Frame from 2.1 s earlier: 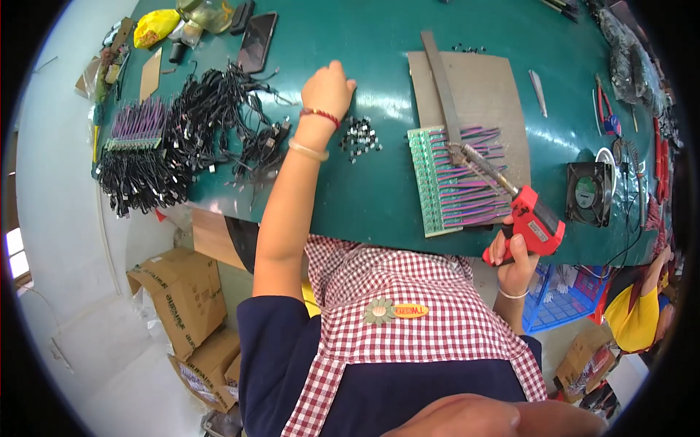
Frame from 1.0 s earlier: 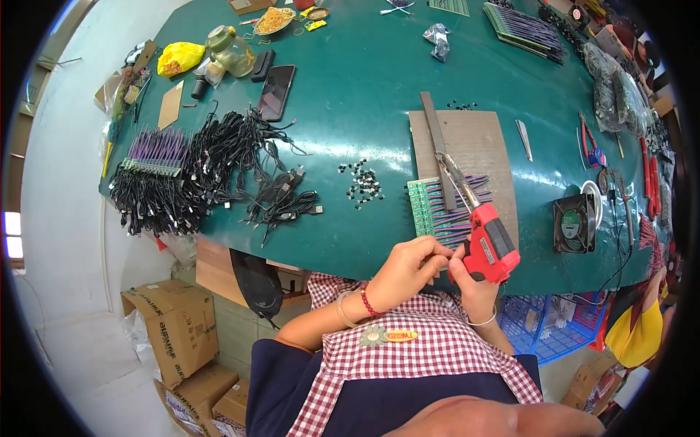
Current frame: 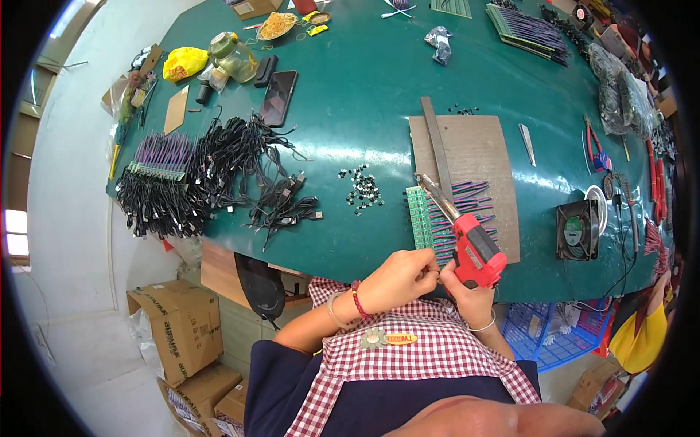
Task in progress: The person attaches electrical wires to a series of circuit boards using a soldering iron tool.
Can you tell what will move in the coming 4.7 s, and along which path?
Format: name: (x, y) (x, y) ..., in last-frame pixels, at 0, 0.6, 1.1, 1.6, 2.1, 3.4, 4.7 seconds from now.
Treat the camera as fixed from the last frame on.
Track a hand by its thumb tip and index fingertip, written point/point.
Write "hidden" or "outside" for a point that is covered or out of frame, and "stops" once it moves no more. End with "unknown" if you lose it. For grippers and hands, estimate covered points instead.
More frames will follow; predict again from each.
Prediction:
red soldering gun: (472, 241) (522, 244) (512, 261) (494, 266) (493, 266) (492, 270) (509, 264)
small black electronic component: (440, 272) (421, 248) (410, 231) (410, 228) (411, 227) (412, 229) hidden
left hand: (434, 274)/(431, 271) (418, 246)/(415, 251) (406, 229)/(404, 234) (410, 229)/(404, 236) (408, 230)/(403, 235) (409, 229)/(403, 235) (380, 202)/(374, 198)
right hand: (444, 275)/(449, 263) (505, 270)/(501, 248) (500, 282)/(495, 265) (485, 284)/(478, 274) (482, 285)/(477, 276) (480, 289)/(477, 285) (498, 282)/(491, 270)

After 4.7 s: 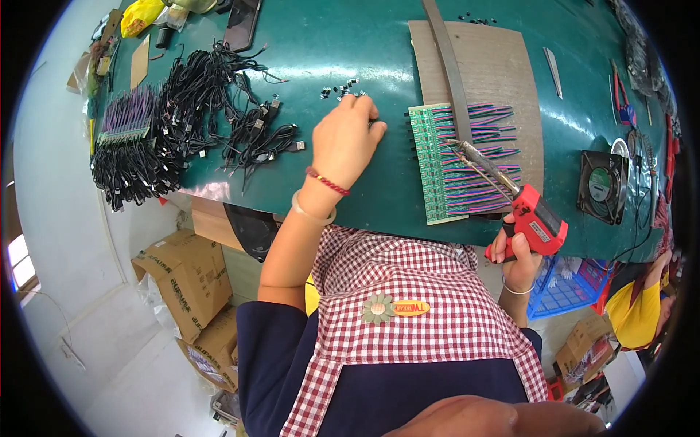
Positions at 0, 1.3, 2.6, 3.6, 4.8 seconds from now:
red soldering gun: (532, 213) (522, 209) (508, 222) stops
small black electronic component: hidden (419, 180) hidden (419, 164) (419, 164)
left hand: (376, 125)/(368, 121) (417, 181)/(416, 184) unknown
right hand: (518, 233)/(509, 216) (491, 228)/(496, 205) (490, 241)/(490, 241) (490, 244)/(492, 234) (491, 241)/(494, 226)

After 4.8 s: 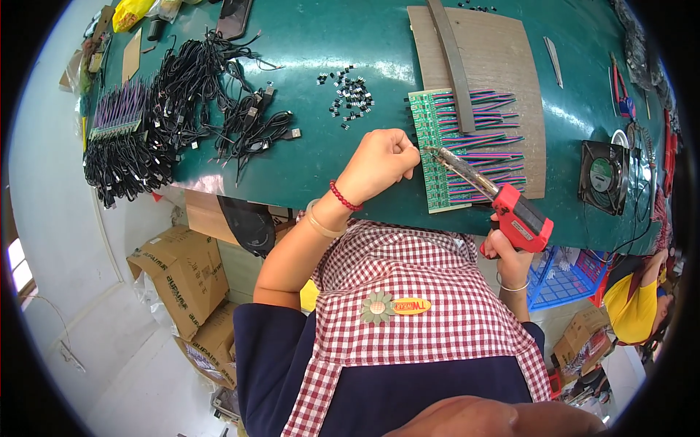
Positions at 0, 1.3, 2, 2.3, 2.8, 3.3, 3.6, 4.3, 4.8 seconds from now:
red soldering gun: (515, 211) (505, 213) (526, 213) (516, 223) (510, 220) (512, 222) (511, 225) (514, 225) (518, 224)
small black electronic component: hidden (463, 230) (417, 167) (417, 160) stops
left hand: (414, 153)/(408, 160) (457, 233)/(454, 226) (414, 167)/(411, 170) stops
right hand: (494, 231)/(496, 216) (466, 235)/(468, 233) (498, 230)/(502, 208) (497, 241)/(497, 221) (493, 238)/(491, 228) (497, 238)/(493, 239) (493, 242)/(490, 246) (496, 243)/(495, 226) (497, 243)/(498, 232)

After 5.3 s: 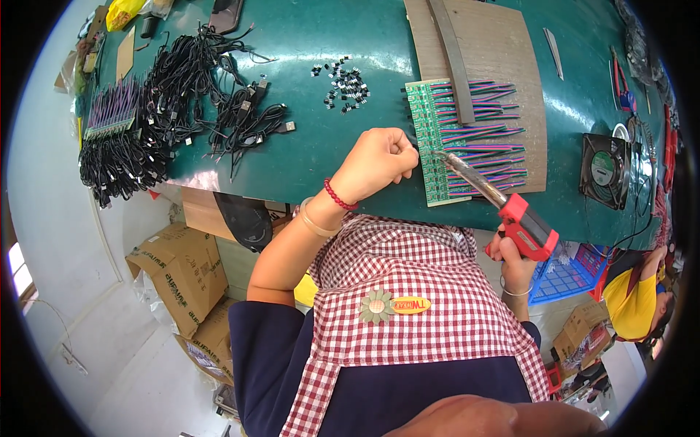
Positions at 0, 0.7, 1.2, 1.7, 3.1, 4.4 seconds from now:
red soldering gun: (521, 221) (636, 275) (640, 238) (632, 252) (524, 202) (509, 227)
right hand: (503, 238)/(503, 224) (631, 270)/(634, 251) (630, 230)/(627, 223) (614, 249)/(615, 225) (491, 221)/(495, 203) (490, 246)/(490, 236)

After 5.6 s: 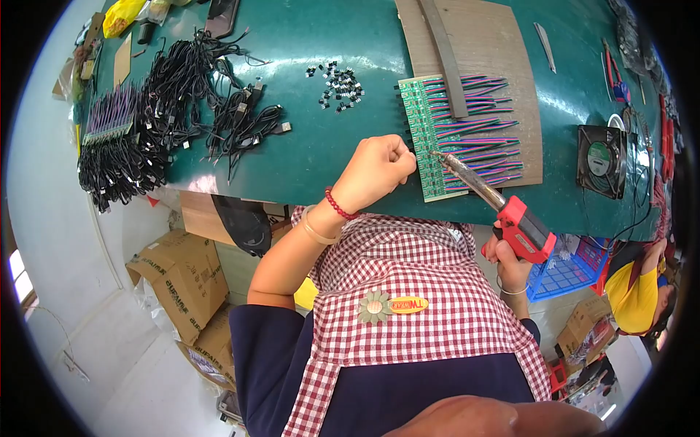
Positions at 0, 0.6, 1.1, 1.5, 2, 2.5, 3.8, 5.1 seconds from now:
red soldering gun: (520, 223) (526, 217) (537, 216) (505, 198) (492, 210) (523, 207) (510, 226) (525, 228)
small black electronic component: hidden hidden hidden hidden (451, 228) (415, 177) (416, 167) (417, 165)
left hand: (412, 158)/(404, 166) (406, 156)/(399, 162) (324, 104)/(316, 105) (454, 220)/(456, 216) (444, 230)/(442, 223) (411, 177)/(409, 181) (411, 170)/(407, 177) (413, 168)/(408, 175)
right hand: (499, 242)/(497, 220) (504, 237)/(502, 215) (515, 235)/(513, 209) (465, 229)/(472, 211) (454, 233)/(460, 216) (495, 228)/(497, 202) (492, 246)/(491, 232) (502, 247)/(499, 226)

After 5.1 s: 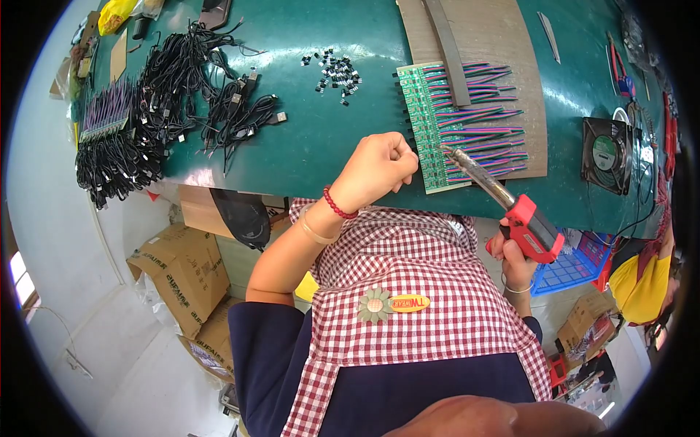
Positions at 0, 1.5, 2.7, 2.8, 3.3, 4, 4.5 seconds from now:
red soldering gun: (528, 222) (507, 203) (512, 229) stops
small black electronic component: hidden (459, 218) (416, 163) stops
left hand: (414, 158)/(408, 165) (454, 221)/(450, 218) (413, 166)/(406, 174) unknown
right hand: (504, 241)/(502, 219) (461, 221)/(464, 219) (488, 252)/(492, 232) (486, 250)/(491, 231) (485, 251)/(488, 238) (486, 253)/(488, 242) (490, 251)/(493, 234)

